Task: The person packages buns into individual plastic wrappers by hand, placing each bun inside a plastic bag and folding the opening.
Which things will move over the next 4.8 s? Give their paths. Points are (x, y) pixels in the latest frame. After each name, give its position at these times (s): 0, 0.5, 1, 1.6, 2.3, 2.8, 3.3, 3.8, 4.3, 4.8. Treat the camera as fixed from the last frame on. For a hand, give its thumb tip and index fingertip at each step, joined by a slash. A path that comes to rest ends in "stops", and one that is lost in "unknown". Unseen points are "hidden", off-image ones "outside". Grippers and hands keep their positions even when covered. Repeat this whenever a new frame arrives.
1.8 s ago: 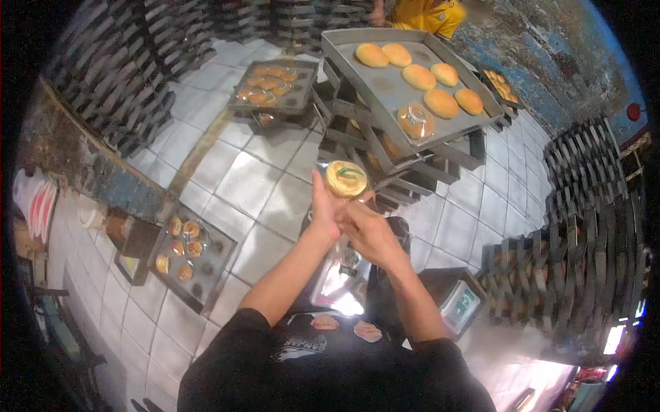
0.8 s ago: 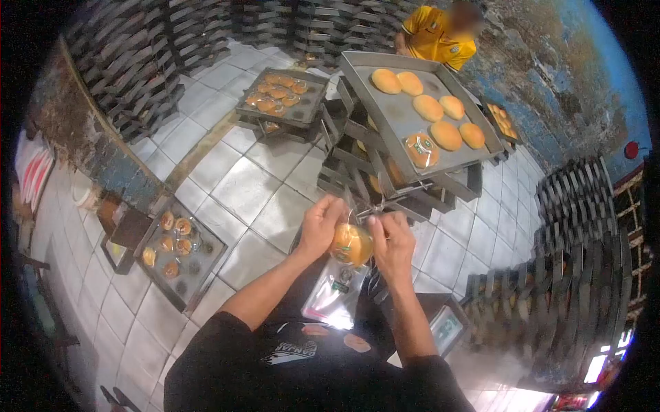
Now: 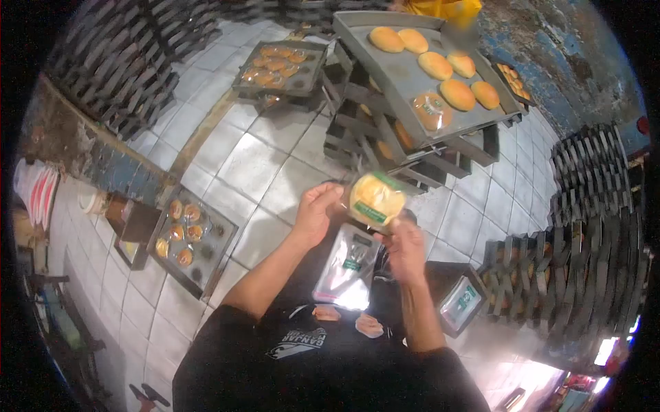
round golden bun: (375, 199) (405, 68) stops
clear plastic bag with green label: (375, 200) (405, 68) stops
round golden bun: (457, 95) (457, 95) (457, 95) (491, 104) (338, 204) (351, 174) (351, 207) (358, 222) (332, 209) (360, 226)
clear plastic bag with green label: hidden (352, 251) (359, 201) (355, 176) (331, 173) (347, 173) (353, 206) (361, 214) (333, 209) (360, 219)
left hand: (336, 189)/(343, 192) (343, 250)/(347, 236) (351, 210)/(357, 217) (330, 172)/(341, 177) (334, 184)/(357, 187) (334, 169)/(358, 169) (325, 187)/(353, 193) (341, 177)/(348, 185) (306, 210)/(312, 214) (334, 178)/(339, 199)
right hand: (395, 216)/(386, 222) (360, 247)/(364, 229) (467, 79)/(465, 82) (479, 110)/(489, 90) (345, 235)/(345, 209) (360, 215)/(357, 199) (361, 224)/(365, 215) (381, 190)/(385, 200) (377, 237)/(367, 246) (399, 202)/(394, 216)

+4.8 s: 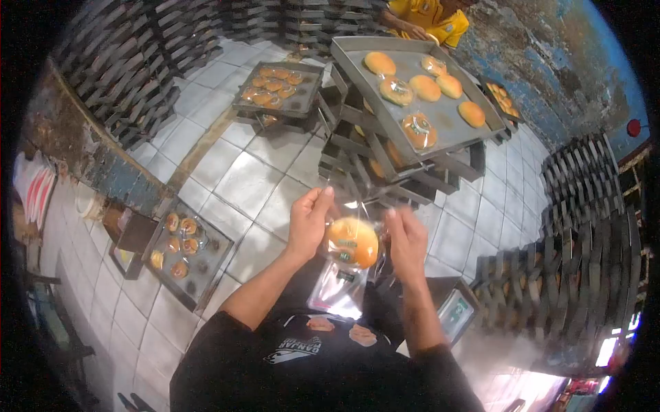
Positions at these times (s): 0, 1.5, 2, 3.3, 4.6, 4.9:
round golden bun: (353, 242) (449, 110) stops
clear plastic bag with green label: (353, 237) (449, 110) stops
round golden bun: (379, 64) (379, 64) (379, 64) (328, 215) (329, 192) (325, 207)
clear plastic bag with green label: hidden (353, 229) (362, 216) (327, 186) (328, 196) (327, 209)
left hand: (330, 190)/(334, 209) (348, 221)/(351, 229) (338, 214)/(342, 220) (323, 193)/(336, 194) (301, 178)/(329, 177) (302, 188)/(328, 189)
right hand: (389, 212)/(385, 225) (427, 237)/(431, 237) (383, 50)/(393, 54) (333, 239)/(335, 214) (322, 240)/(334, 241) (352, 231)/(359, 217)

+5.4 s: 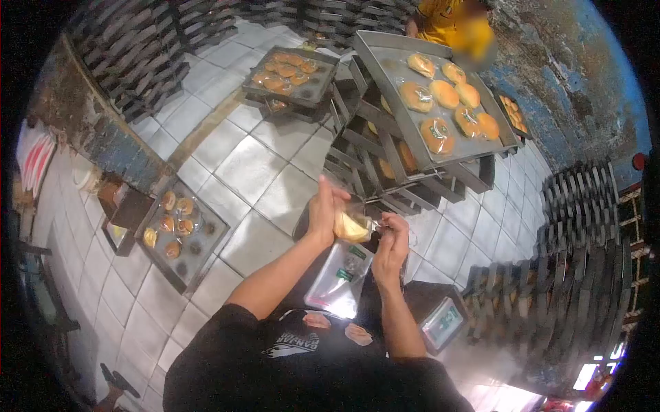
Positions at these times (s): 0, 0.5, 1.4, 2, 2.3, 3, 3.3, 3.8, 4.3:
round golden bun: (352, 227) (351, 214) (354, 197) (428, 88) (389, 53) stops
clear plastic bag with green label: (353, 224) (354, 214) (356, 198) (427, 88) (389, 53) stops
round golden bun: (443, 94) (443, 94) (443, 94) (443, 94) (443, 94) (443, 94) (442, 95) (465, 111) (374, 218)
clear plastic bag with green label: hidden hidden hidden hidden (347, 260) (360, 203) (363, 201) (345, 173) (368, 187)
left hand: (323, 179)/(345, 198) (327, 168)/(344, 186) (326, 193)/(327, 197) (360, 225)/(361, 206) (336, 260)/(344, 248) (354, 211)/(357, 220) (349, 206)/(353, 215) (335, 177)/(343, 181) (367, 191)/(382, 200)
right hand: (380, 228)/(387, 218) (374, 216)/(372, 211) (385, 212)/(382, 223) (458, 119)/(474, 92) (365, 252)/(368, 235) (476, 115)/(471, 109) (444, 75)/(449, 82) (473, 112)/(474, 100) (380, 233)/(386, 223)

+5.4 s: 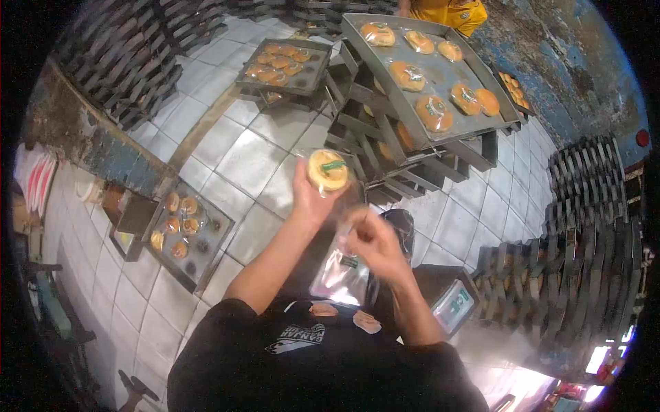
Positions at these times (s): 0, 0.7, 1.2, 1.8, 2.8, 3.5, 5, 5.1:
round golden bun: (328, 170) (355, 208) (354, 206) (474, 72) (434, 66) (434, 66) hidden hidden
clear plastic bag with green label: (329, 175) (355, 205) (354, 203) (474, 74) (434, 66) (434, 66) hidden hidden
round golden bun: (487, 102) (487, 102) (487, 102) hidden (490, 104) (375, 213) (348, 183) (335, 174)
left hand: (304, 161)/(333, 158) (340, 181)/(354, 190) (318, 191)/(321, 197) (375, 190)/(375, 173) (341, 197)/(348, 202) (354, 160)/(357, 166) (319, 163)/(354, 167) (310, 161)/(342, 162)
right hand: (341, 238)/(347, 237) (380, 195)/(378, 199) (386, 201)/(382, 218) (473, 137)/(490, 120) (494, 86)/(501, 98) (372, 233)/(385, 211) (330, 257)/(338, 255) (349, 328)/(360, 316)

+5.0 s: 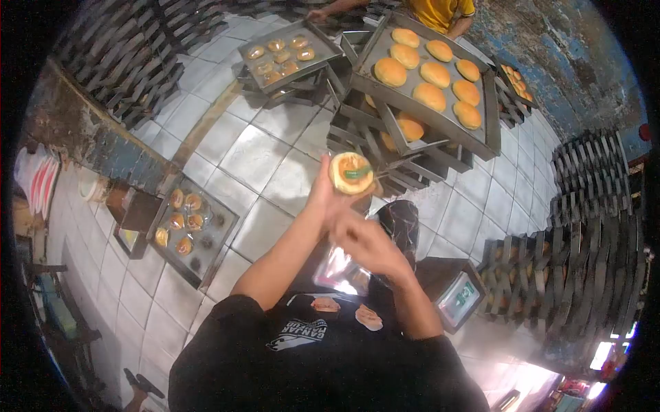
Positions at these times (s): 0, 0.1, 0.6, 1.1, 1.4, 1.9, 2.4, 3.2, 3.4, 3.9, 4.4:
round golden bun: (351, 173) (338, 164) (356, 208) (350, 197) (375, 175) (313, 283) (322, 41) stops
clear plastic bag with green label: (351, 177) (339, 169) (357, 204) (350, 199) (374, 173) (315, 284) (322, 41) stops
round golden bun: (429, 97) (429, 97) (429, 97) (429, 97) (429, 97) (429, 97) (429, 97) (429, 97) (429, 97) (427, 96) (403, 144)
clear plastic bag with green label: hidden hidden hidden hidden hidden hidden hidden (362, 251) (381, 256) (349, 177) (340, 144)
left hand: (322, 152)/(357, 157) (313, 151)/(344, 151) (349, 176)/(361, 183) (323, 195)/(324, 206) (330, 168)/(338, 164) (296, 213)/(307, 192) (294, 200)/(301, 188) (342, 257)/(353, 246) (356, 258)/(358, 264) (333, 195)/(344, 202) (332, 138)/(340, 142)
right hand: (333, 245)/(340, 243) (352, 317)/(364, 304) (375, 189)/(374, 188) (376, 207)/(376, 224) (387, 204)/(391, 203) (324, 266)/(318, 262) (321, 252)/(282, 243) (382, 259)/(386, 241) (404, 261)/(404, 262) (426, 83)/(437, 90) (397, 157)/(409, 136)

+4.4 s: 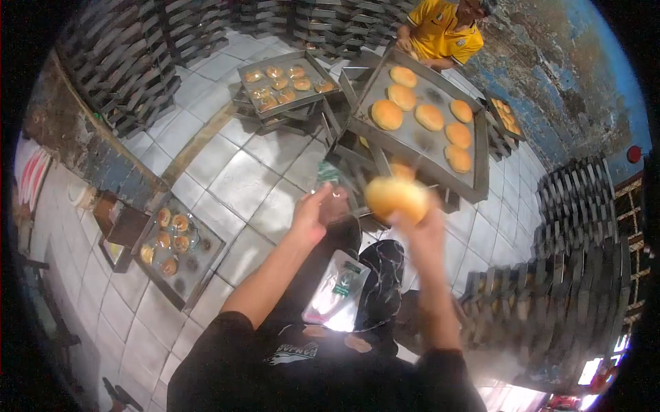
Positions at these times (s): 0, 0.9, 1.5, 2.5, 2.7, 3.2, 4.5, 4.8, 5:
round golden bun: (397, 199) (358, 203) (342, 202) (352, 246) (354, 225) (367, 233) (429, 176) (434, 148) (434, 148)
clear plastic bag with green label: (334, 188) (359, 206) (341, 203) (352, 240) (354, 220) (366, 232) (430, 175) (434, 148) (434, 148)
left hand: (327, 183)/(334, 186) (351, 203)/(370, 204) (314, 189)/(347, 189) (346, 216)/(350, 220) (330, 209)/(329, 216) (330, 202)/(345, 199) (356, 210)/(361, 200) (334, 278)/(343, 266) (351, 292)/(360, 279)
right hand: (392, 213)/(403, 191) (357, 239)/(356, 215) (344, 339)/(357, 329) (374, 234)/(377, 236) (387, 219)/(381, 234) (386, 248)/(380, 253) (440, 213)/(440, 206) (375, 271)/(381, 255) (380, 292)/(382, 286)

